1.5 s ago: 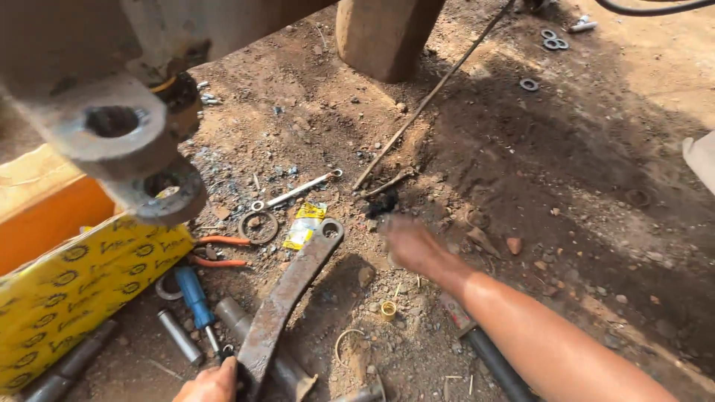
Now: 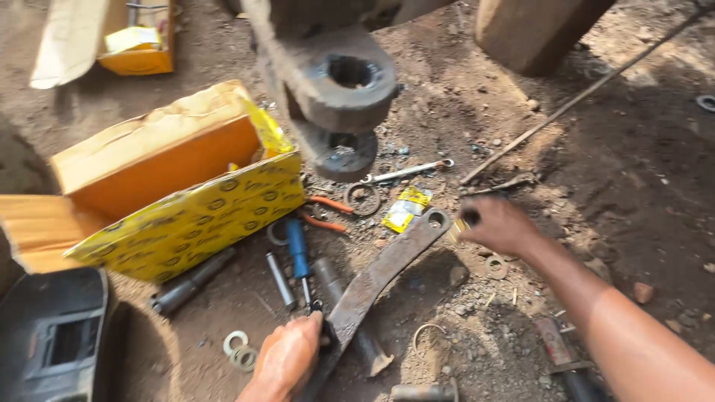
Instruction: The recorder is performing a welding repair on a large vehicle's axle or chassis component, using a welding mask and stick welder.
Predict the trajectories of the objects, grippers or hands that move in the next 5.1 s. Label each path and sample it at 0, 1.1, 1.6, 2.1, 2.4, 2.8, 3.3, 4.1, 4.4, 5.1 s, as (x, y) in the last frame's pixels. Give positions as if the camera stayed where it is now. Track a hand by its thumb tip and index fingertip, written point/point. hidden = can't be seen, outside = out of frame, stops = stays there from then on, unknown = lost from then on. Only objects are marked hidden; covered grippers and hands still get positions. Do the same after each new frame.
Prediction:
small brass bushing: (463, 224) (489, 343) stops
red and black welding electrode holder: (572, 376) (572, 376) (586, 388) (580, 370) (586, 372) (583, 367) stops
short thin welding rod piece: hidden hidden hidden hidden hidden (406, 179) (412, 193) (407, 192) (412, 192) (401, 192)
left hand: (314, 331)/(315, 328) (233, 315)/(238, 303) (315, 263)/(312, 238) (401, 190)/(401, 192) (400, 211)/(409, 208) (410, 184)/(407, 178) (421, 199)/(415, 185) (409, 195)/(400, 180) (415, 193)/(406, 180) (403, 192)/(397, 184)
right hand: (460, 238)/(462, 225) outside/(604, 369) (557, 385)/(543, 347) (567, 394)/(551, 363) (571, 392)/(559, 369) (565, 382)/(556, 353) (568, 385)/(552, 357) (567, 381)/(554, 357) (570, 380)/(553, 347) (563, 375)/(551, 350)

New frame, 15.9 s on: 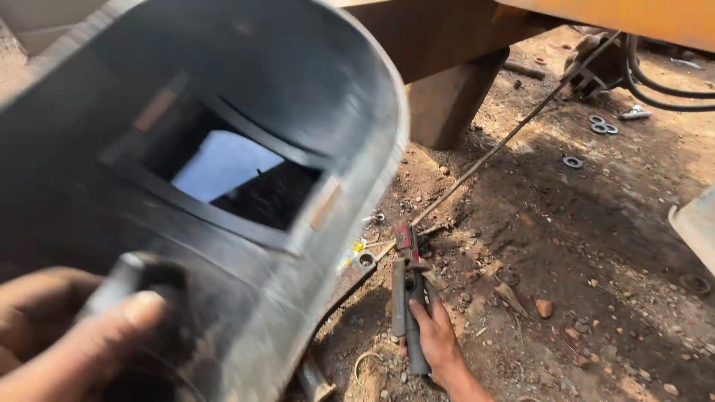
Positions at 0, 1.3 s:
black handheld welding mask: (212, 201) (269, 260)
left hand: (98, 320)/(92, 306) (228, 355)/(205, 346)
right hand: (410, 302)/(416, 281) (396, 279)/(409, 273)

